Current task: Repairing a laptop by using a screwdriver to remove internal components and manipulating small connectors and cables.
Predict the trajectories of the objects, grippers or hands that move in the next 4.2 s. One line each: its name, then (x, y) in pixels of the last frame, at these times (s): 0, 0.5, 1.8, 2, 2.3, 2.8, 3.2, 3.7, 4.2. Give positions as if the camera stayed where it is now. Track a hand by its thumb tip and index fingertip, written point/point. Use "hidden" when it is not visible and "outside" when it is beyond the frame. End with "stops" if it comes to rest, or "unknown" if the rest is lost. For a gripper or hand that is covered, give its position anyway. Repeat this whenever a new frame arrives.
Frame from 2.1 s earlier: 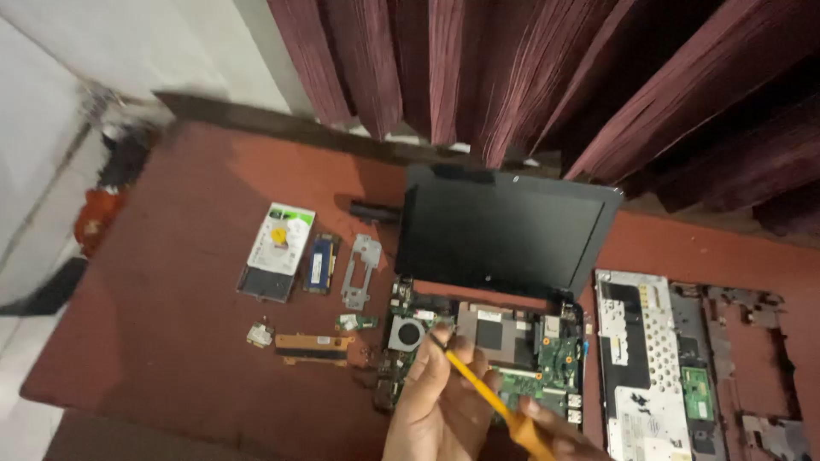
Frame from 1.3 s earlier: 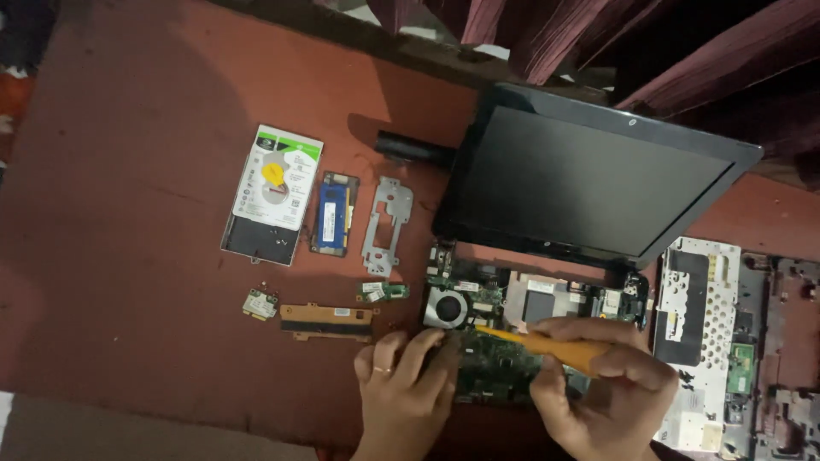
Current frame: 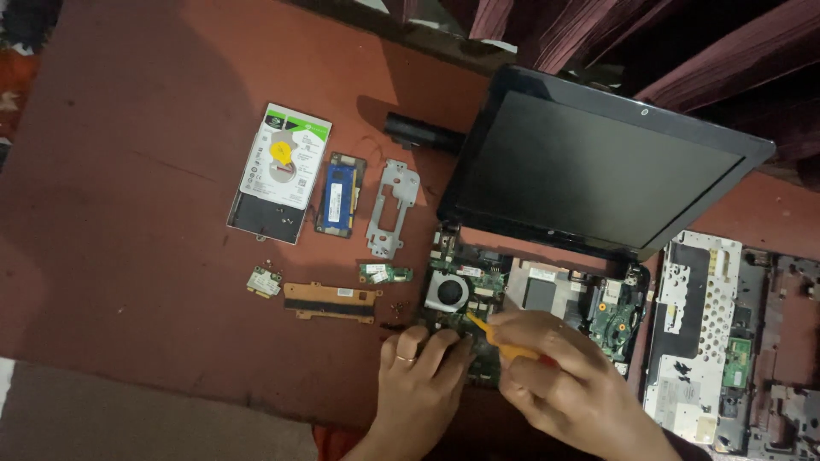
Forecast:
yellow screwdriver with red cap: (505, 343) (498, 335) (518, 335) (525, 348) (525, 336) (518, 335) (516, 336) (514, 334) (512, 329)
left hand: (466, 348)/(469, 342) (490, 365)/(469, 342) (512, 336)/(521, 318) (502, 363)/(550, 303) (516, 343)/(521, 324) (506, 345)/(513, 323) (518, 355)/(509, 318) (511, 336)/(511, 316) (516, 364)/(530, 300)
right hand: (501, 376)/(513, 379) (483, 363)/(511, 312) (497, 396)/(506, 266) (528, 371)/(529, 340) (485, 376)/(538, 286) (487, 371)/(517, 272) (492, 348)/(549, 346) (471, 345)/(546, 326) (498, 338)/(525, 309)

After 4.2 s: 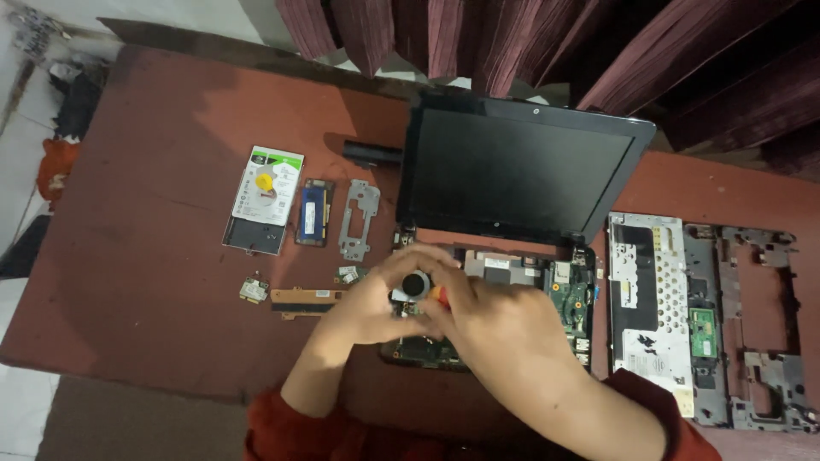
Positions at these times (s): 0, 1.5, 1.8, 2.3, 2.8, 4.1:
yellow screwdriver with red cap: (439, 296) (609, 342) stops
left hand: (446, 326)/(454, 272) (408, 310)/(408, 310) (403, 308)/(399, 307) (393, 314)/(399, 312) (382, 320)/(391, 305) (390, 329)/(392, 321)
right hand: (431, 306)/(449, 278) (433, 297)/(431, 288) (423, 312)/(417, 308) (420, 309)/(420, 308) (424, 315)/(417, 309) (426, 307)/(419, 314)

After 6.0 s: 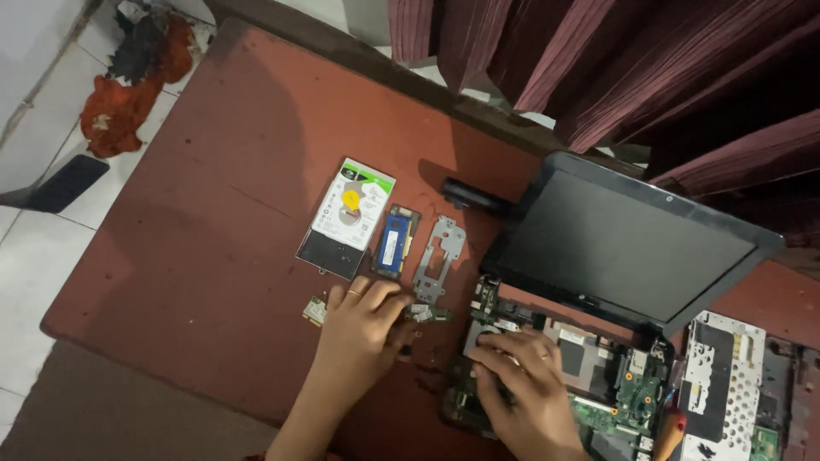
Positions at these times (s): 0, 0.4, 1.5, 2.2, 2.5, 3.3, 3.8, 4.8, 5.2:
small green circuit board with white label: (427, 312) (454, 334) (476, 383) (463, 383) (462, 382) (458, 380) (458, 376) hidden hidden
thin cable with small white connector: hidden hidden (535, 396) (516, 386) (520, 387) (519, 388) stops
left hand: (411, 322)/(410, 302) (439, 344)/(437, 322) (478, 375)/(481, 355) (447, 381)/(465, 359) (473, 361)/(457, 378) (446, 404)/(461, 360) (439, 406)/(460, 360) (455, 372)/(450, 370) (431, 400)/(433, 384)
right hand: (480, 365)/(470, 348) (484, 376)/(480, 344) (542, 401)/(542, 399) (523, 391)/(525, 391) (524, 391)/(525, 392) (524, 391)/(524, 393) stops

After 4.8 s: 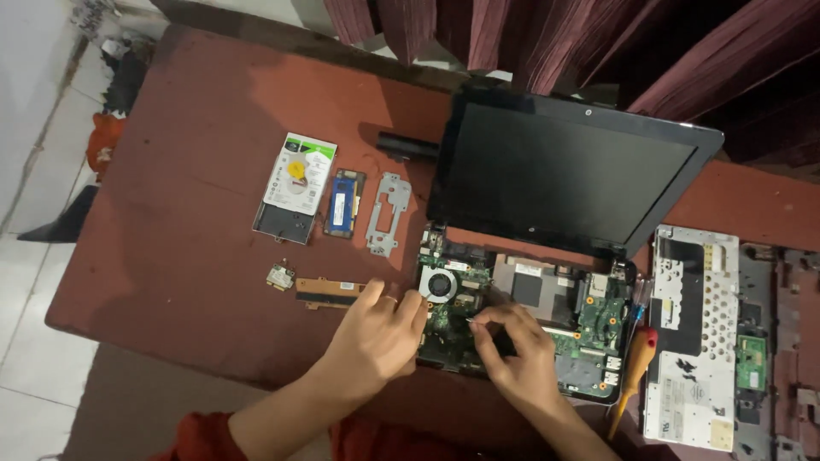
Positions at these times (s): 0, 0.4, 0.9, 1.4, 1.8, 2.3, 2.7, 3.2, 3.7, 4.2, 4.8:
thin cable with small white connector: (470, 320) (465, 320) (464, 328) (466, 325) (462, 331) (434, 334) (452, 325) hidden hidden hidden hidden
left hand: (413, 313)/(410, 313) (406, 349)/(407, 335) (409, 346)/(418, 302) (405, 351)/(416, 305) (412, 346)/(417, 302) (421, 339)/(426, 336) (405, 323)/(409, 331) (405, 327)/(406, 336) (406, 329)/(407, 331) stops
right hand: (476, 325)/(478, 324) (474, 326)/(473, 322) (470, 330)/(467, 327) (474, 330)/(470, 324) (471, 335)/(464, 325) (438, 344)/(434, 329) (461, 330)/(455, 320) (434, 347)/(423, 332) (432, 346)/(421, 335) (442, 335)/(438, 327) (439, 334)/(434, 329)

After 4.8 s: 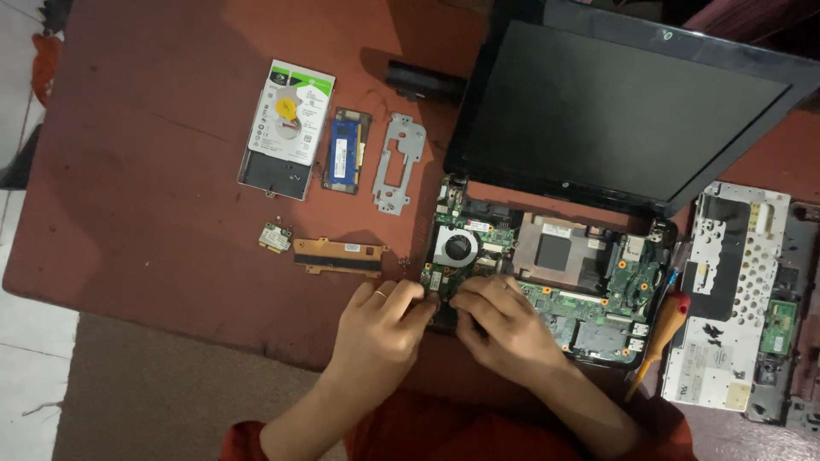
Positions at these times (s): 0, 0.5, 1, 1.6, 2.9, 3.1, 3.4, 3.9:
left hand: (417, 298)/(429, 302) (416, 293)/(430, 303) (417, 296)/(430, 305) (410, 307)/(420, 286) (420, 314)/(421, 302) (417, 317)/(420, 298) (413, 315)/(425, 298) (414, 305)/(419, 298)
right hand: (458, 306)/(454, 300) (456, 306)/(453, 300) (458, 317)/(447, 305) (433, 326)/(437, 313) (440, 308)/(438, 298) (439, 311)/(435, 301) (437, 323)/(429, 305) (455, 323)/(430, 305)

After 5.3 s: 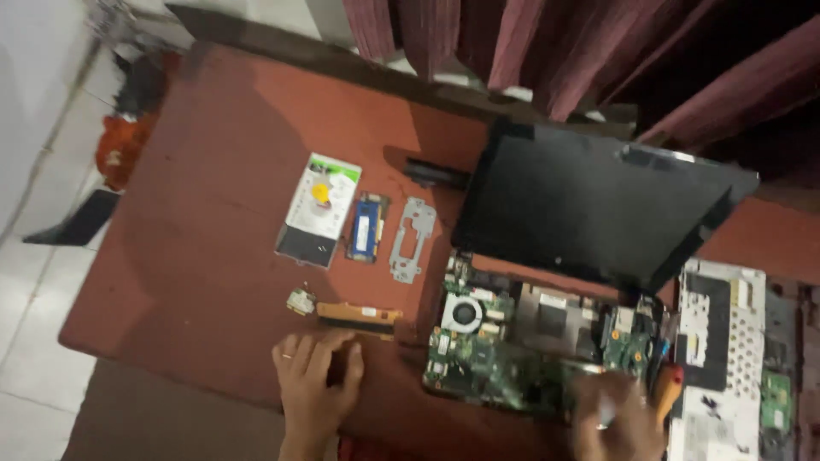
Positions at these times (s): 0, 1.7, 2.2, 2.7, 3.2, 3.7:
copper heat plate with black strip: (357, 320) (357, 320) (370, 316) (512, 386) (523, 374) (504, 367)
left hand: (355, 345)/(351, 339) (359, 355)/(356, 302) (364, 331)/(357, 310) (496, 391)/(491, 377) (524, 401)/(518, 338) (483, 383)/(477, 337)
right hand: (597, 379)/(577, 394) (570, 412)/(558, 398) unknown

